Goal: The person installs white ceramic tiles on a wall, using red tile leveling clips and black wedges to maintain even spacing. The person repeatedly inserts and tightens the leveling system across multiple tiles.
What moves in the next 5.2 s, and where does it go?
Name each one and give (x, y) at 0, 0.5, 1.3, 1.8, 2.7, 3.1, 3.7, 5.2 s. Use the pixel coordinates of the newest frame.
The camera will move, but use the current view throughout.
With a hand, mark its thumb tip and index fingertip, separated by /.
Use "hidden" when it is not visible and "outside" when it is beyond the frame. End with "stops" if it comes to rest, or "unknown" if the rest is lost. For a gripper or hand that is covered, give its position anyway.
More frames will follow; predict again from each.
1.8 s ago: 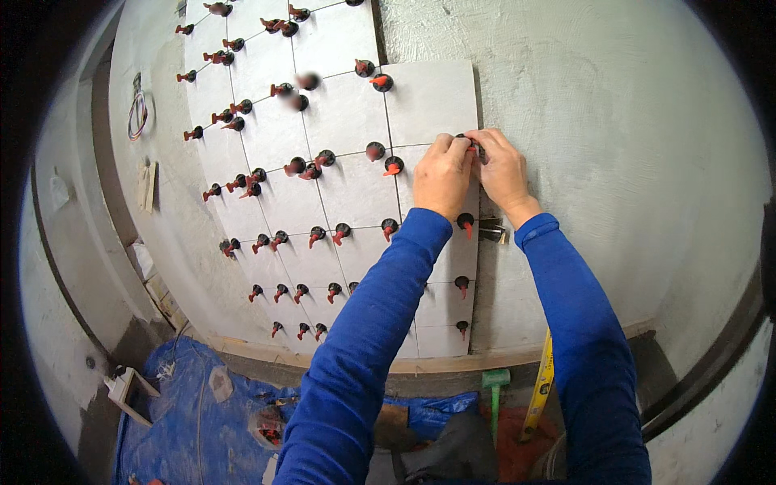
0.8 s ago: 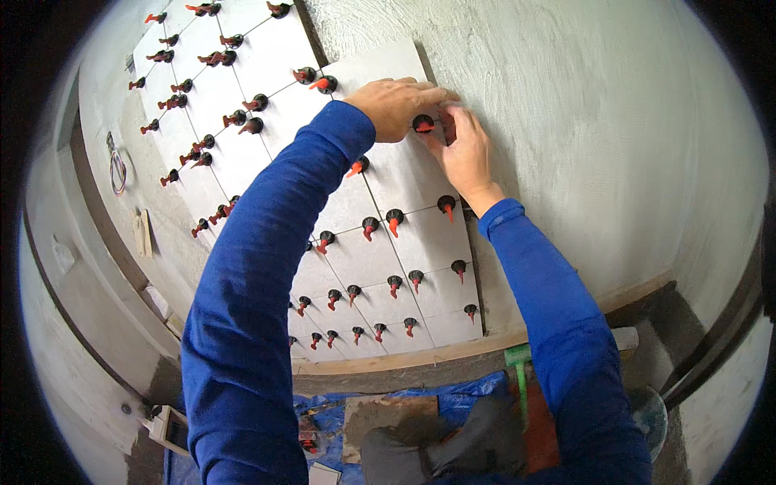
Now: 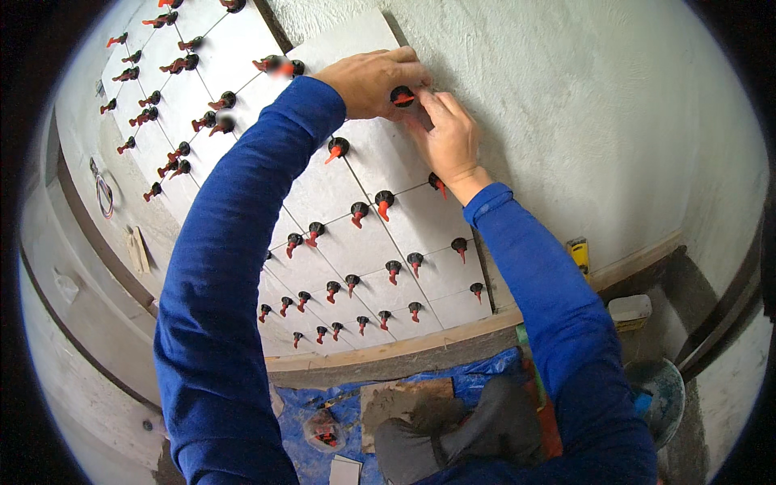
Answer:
left hand: (404, 120)/(422, 81) (417, 115)/(410, 88) (421, 107)/(423, 101) (420, 101)/(416, 99) (414, 100)/(407, 98) (410, 100)/(409, 93) (417, 102)/(394, 94) (406, 96)/(422, 88)
right hand: (407, 116)/(413, 91) (410, 110)/(413, 90) (407, 104)/(415, 88) (406, 103)/(417, 90) (392, 99)/(420, 93) (405, 104)/(421, 89) (415, 102)/(410, 86) (409, 100)/(430, 102)

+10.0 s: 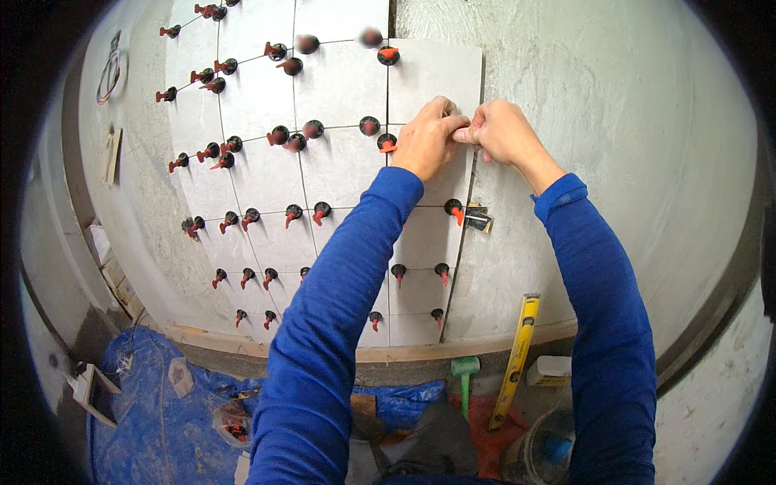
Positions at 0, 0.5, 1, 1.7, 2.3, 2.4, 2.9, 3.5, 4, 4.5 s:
black tile leveling clip with orange screw: (458, 129) (458, 127) (459, 127) (458, 127) (457, 129) (462, 125) (485, 186) (463, 263) (449, 281) (450, 289)
left hand: (456, 138)/(464, 123) (466, 144)/(446, 128) (459, 138)/(457, 123) (454, 140)/(444, 121) (452, 144)/(442, 124) (452, 145)/(441, 124) (483, 191)/(489, 195) (452, 264)/(459, 258) (443, 284)/(448, 284) (447, 297)/(450, 290)
right hand: (457, 137)/(479, 139) (454, 136)/(480, 139) (456, 134)/(479, 136) (460, 130)/(477, 130) (470, 140)/(471, 133) (477, 137)/(479, 128) (506, 201)/(502, 198) (480, 286)/(481, 270) (460, 307)/(470, 293) (465, 305)/(461, 305)

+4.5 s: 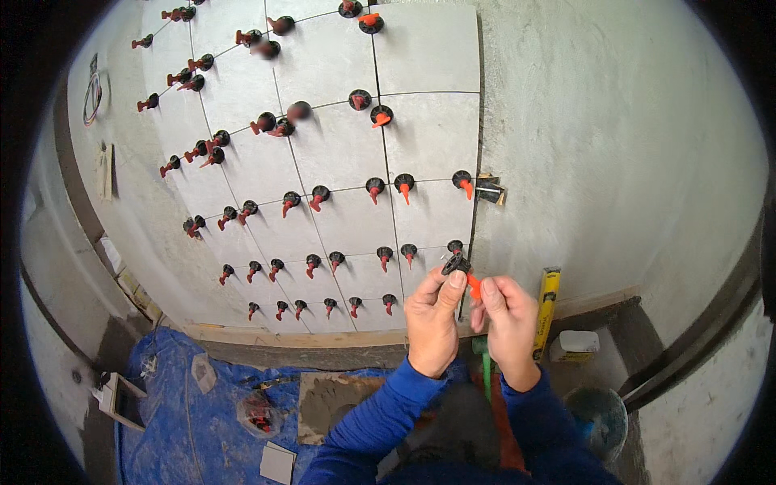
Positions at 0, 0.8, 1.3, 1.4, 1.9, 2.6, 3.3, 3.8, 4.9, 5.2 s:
black tile leveling clip with orange screw: (462, 270) (488, 101) (475, 99) (474, 98) (469, 92) (464, 96) stops
left hand: (459, 279)/(462, 272) (470, 266)/(480, 266) (383, 341)/(391, 343) (381, 345)/(388, 347) (375, 360)/(382, 364) (444, 161)/(473, 167) (446, 90)/(463, 87) (448, 108)/(478, 111) (453, 98)/(460, 89) (460, 108)/(450, 92)
right hand: (480, 287)/(476, 287) (508, 115)/(508, 113) (501, 117)/(497, 112) (499, 113)/(496, 108) (483, 96)/(492, 97) (470, 93)/(470, 108) (459, 92)/(458, 101) (460, 93)/(464, 102) stops

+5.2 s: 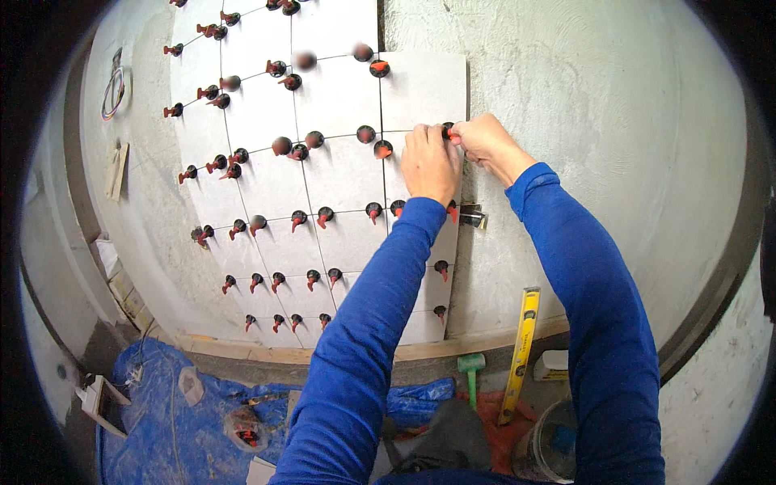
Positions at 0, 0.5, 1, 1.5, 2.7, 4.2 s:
left hand: (449, 144)/(441, 130) (454, 141)/(450, 133) (448, 141)/(452, 130) (444, 198)/(438, 189) (360, 114)/(341, 118) (376, 79)/(375, 61)
right hand: (450, 127)/(454, 139) (453, 131)/(456, 140) (454, 134)/(460, 140) (466, 147)/(469, 132) (465, 153)/(463, 129) (385, 69)/(388, 64)

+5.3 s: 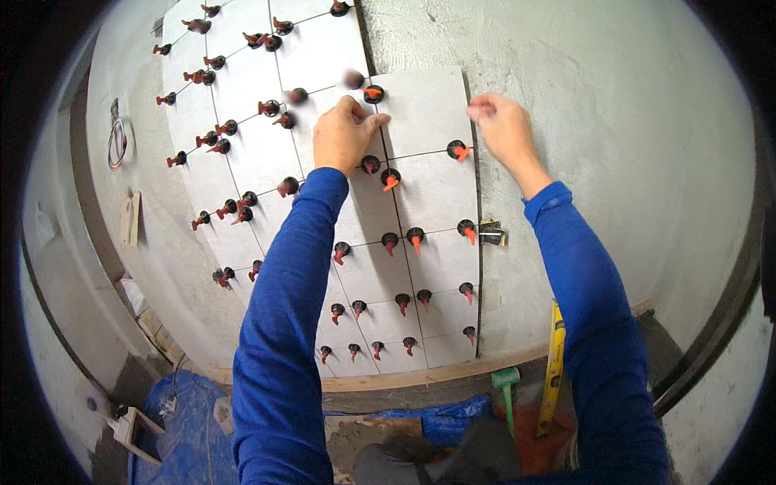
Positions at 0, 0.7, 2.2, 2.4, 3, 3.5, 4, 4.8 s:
left hand: (386, 118)/(358, 118) (386, 112)/(359, 117) (383, 116)/(358, 119) (380, 116)/(356, 118) (449, 135)/(467, 126) (464, 127)/(477, 135) (458, 129)/(470, 137) (455, 142)/(472, 139)
right hand: (471, 109)/(476, 103) (469, 138)/(473, 132) (460, 159)/(471, 143) (459, 161)/(470, 143) (460, 159)/(468, 148) (464, 157)/(470, 149) stops

